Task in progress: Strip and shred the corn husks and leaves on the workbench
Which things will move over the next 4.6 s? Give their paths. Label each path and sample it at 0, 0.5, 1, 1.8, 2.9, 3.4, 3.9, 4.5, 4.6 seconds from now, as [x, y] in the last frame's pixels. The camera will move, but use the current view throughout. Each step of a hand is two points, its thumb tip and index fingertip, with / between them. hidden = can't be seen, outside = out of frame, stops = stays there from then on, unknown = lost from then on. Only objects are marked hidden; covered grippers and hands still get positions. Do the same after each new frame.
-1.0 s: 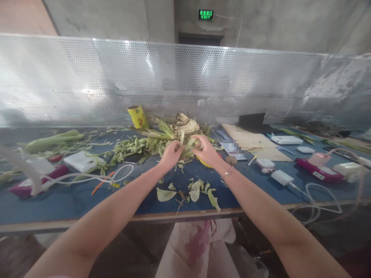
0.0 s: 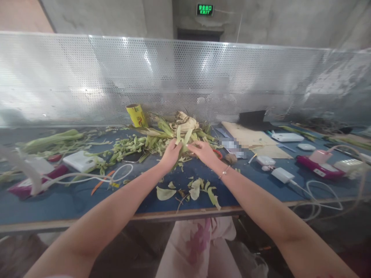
right hand: [187, 146]/[188, 150] [188, 147]/[196, 152] [188, 147]/[190, 152] [190, 147]/[189, 150] [188, 146]/[190, 151] [188, 147]/[191, 146] [188, 151]/[193, 150] [183, 151]/[186, 146] [182, 150]/[183, 146]

